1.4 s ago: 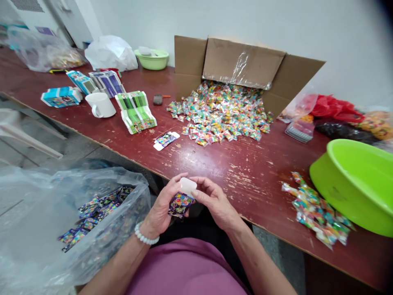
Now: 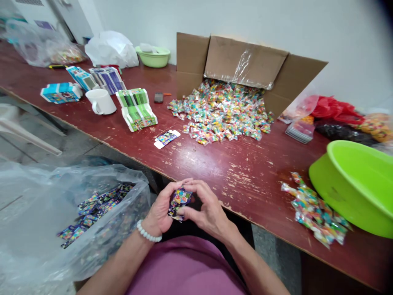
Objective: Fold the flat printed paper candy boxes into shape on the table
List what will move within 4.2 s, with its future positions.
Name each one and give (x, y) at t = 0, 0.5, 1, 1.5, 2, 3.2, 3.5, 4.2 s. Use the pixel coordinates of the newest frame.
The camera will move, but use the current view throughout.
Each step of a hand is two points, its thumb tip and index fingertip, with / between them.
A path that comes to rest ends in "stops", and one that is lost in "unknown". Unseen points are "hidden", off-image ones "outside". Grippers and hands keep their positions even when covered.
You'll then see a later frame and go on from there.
purple printed candy box: (179, 203) (164, 196) hidden hidden hidden hidden hidden hidden
purple printed candy box: (167, 138) (167, 138) (167, 138) (167, 137) (194, 176) (192, 195) (192, 200) (189, 191)
left hand: (182, 183)/(190, 178) (164, 177)/(168, 172) (149, 155)/(143, 148) (168, 142)/(160, 136) (192, 187)/(186, 170) (200, 205)/(201, 213) (204, 213)/(200, 217) (204, 196)/(200, 197)
right hand: (178, 211)/(180, 190) (164, 215)/(171, 175) (203, 176)/(203, 172) (204, 175)/(203, 171) (208, 172)/(207, 166) (195, 194)/(194, 188) (198, 199)/(198, 199) (199, 187)/(200, 179)

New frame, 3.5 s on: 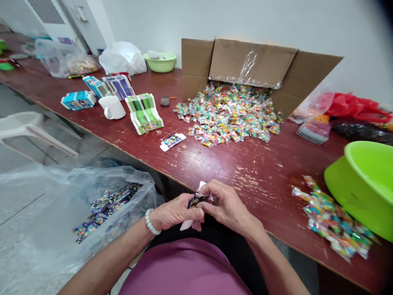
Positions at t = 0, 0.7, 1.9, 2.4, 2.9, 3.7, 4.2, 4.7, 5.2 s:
purple printed candy box: (196, 202) (194, 194) (199, 204) (193, 205) (193, 201) (189, 196) (176, 195) (184, 185) (191, 205)
small wrapped candy: hidden hidden hidden hidden hidden hidden hidden (203, 170) (198, 183)
left hand: (208, 216)/(204, 220) (209, 199)/(205, 200) (199, 191)/(195, 180) (192, 179)/(206, 181) (193, 178)/(208, 194) (194, 183)/(197, 177) (178, 184)/(180, 176) (183, 186)/(179, 178) (197, 200)/(203, 192)
right hand: (203, 202)/(202, 202) (204, 190)/(205, 182) (206, 185)/(205, 185) (204, 188)/(202, 194) (198, 185)/(198, 187) (199, 165)/(197, 170) (209, 150)/(204, 148) (203, 175)/(206, 167) (206, 185)/(200, 179)

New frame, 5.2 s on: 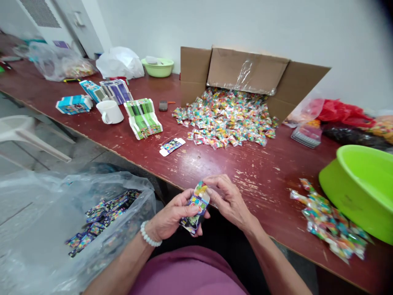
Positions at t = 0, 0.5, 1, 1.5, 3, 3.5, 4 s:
purple printed candy box: (195, 212) (192, 202) (191, 203) (189, 206) hidden hidden hidden
left hand: (200, 206)/(205, 198) (190, 183)/(202, 190) (191, 185)/(198, 186) (191, 182)/(203, 184) unknown
right hand: (209, 191)/(202, 185) (203, 193)/(207, 176) (200, 192)/(202, 188) (196, 198)/(195, 198) (211, 186)/(214, 176) (212, 187)/(212, 180) (212, 185)/(215, 177)

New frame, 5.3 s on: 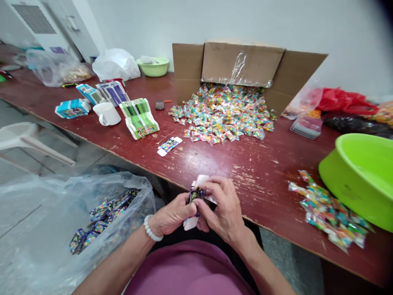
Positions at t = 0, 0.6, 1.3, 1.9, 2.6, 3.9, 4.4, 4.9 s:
purple printed candy box: (195, 199) (196, 207) (194, 200) (198, 206) (191, 212) (183, 169) (180, 170) (200, 195)
small wrapped candy: hidden hidden hidden hidden hidden hidden (220, 149) (206, 181)
left hand: (198, 208)/(208, 216) (205, 222)/(207, 214) (205, 204)/(205, 205) (199, 198)/(199, 187) (191, 188)/(205, 190) (187, 161)/(186, 161) (182, 168)/(177, 165) (204, 204)/(207, 188)
right hand: (200, 198)/(202, 186) (202, 207)/(204, 210) (202, 192)/(204, 199) (206, 189)/(204, 191) (201, 195)/(197, 198) (207, 148)/(210, 139) (222, 144)/(220, 147) (213, 173)/(212, 177)

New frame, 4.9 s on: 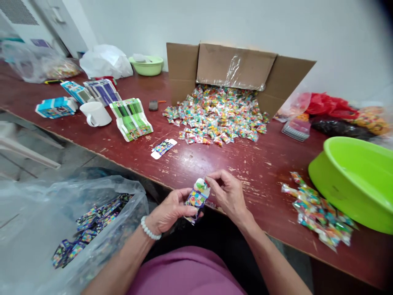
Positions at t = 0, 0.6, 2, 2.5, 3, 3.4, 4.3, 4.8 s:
purple printed candy box: (196, 202) (188, 203) (163, 195) hidden hidden hidden hidden hidden
purple printed candy box: (164, 147) (164, 147) (164, 147) (164, 147) (167, 147) (191, 191) (188, 213) (185, 200)
left hand: (200, 211)/(203, 193) (187, 183)/(200, 196) (161, 179)/(169, 175) (142, 166)/(136, 159) (171, 148)/(166, 151) (190, 192)/(189, 199) (197, 236)/(199, 218) (203, 211)/(199, 209)
right hand: (209, 178)/(208, 182) (203, 185)/(202, 179) (185, 202)/(190, 180) (207, 181)/(205, 180) (210, 179)/(207, 179) (195, 188)/(196, 182) (196, 217)/(196, 215) (198, 201)/(194, 189)

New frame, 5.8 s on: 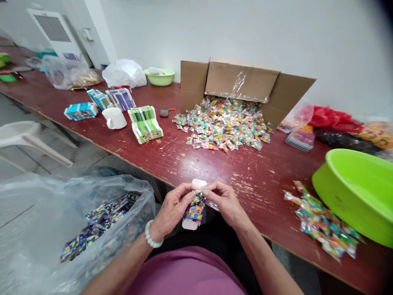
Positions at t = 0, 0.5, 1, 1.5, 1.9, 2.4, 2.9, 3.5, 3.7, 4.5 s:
purple printed candy box: (195, 206) (196, 215) (196, 209) (194, 199) (194, 199) (192, 205) (193, 207) (194, 205) (191, 205) (178, 239)
left hand: (196, 193)/(199, 191) (196, 192)/(207, 195) (199, 194)/(208, 188) (194, 187)/(200, 185) (193, 186)/(202, 187) (193, 186)/(205, 190) (193, 183)/(205, 185) (193, 184)/(205, 186) (192, 183)/(205, 188) (178, 244)/(183, 228)
right hand: (203, 191)/(206, 193) (208, 195)/(205, 196) (202, 193)/(203, 193) (208, 184)/(209, 184) (203, 192)/(203, 192) (202, 194)/(201, 188) (200, 192)/(200, 195) (199, 189)/(200, 195) (197, 195)/(196, 198) (212, 151)/(210, 146)

